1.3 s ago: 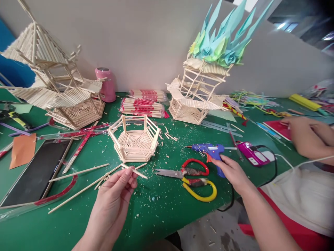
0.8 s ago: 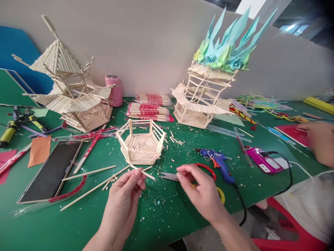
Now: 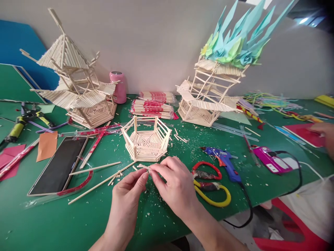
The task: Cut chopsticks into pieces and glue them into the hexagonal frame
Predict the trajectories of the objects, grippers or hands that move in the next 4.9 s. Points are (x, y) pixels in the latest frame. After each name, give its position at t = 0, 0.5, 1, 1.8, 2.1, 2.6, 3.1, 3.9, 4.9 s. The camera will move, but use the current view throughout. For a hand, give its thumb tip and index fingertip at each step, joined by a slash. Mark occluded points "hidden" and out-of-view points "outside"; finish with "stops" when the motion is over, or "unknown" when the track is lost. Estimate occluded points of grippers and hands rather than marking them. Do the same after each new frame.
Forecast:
short wooden chopstick piece: (148, 168) (149, 167) (171, 142) (144, 134) (142, 132) (144, 121) (139, 126) (139, 131) (141, 131)
hexagonal chopstick frame: (147, 141) (147, 139) (149, 133) (137, 130) (136, 129) (140, 128) stops
left hand: (147, 173)/(146, 171) (140, 154)/(140, 157) (144, 136)/(141, 145) (132, 127)/(134, 137) (131, 127)/(133, 137) (129, 127)/(128, 135) (128, 125)/(128, 136) (131, 124)/(134, 129) (144, 131)/(138, 134)
right hand: (154, 168)/(150, 170) (156, 168)/(152, 171) (176, 147)/(172, 147) (154, 133)/(151, 140) (151, 130)/(149, 137) (152, 123)/(151, 130) (150, 125)/(149, 132) (149, 127)/(149, 136) (148, 128)/(149, 136)

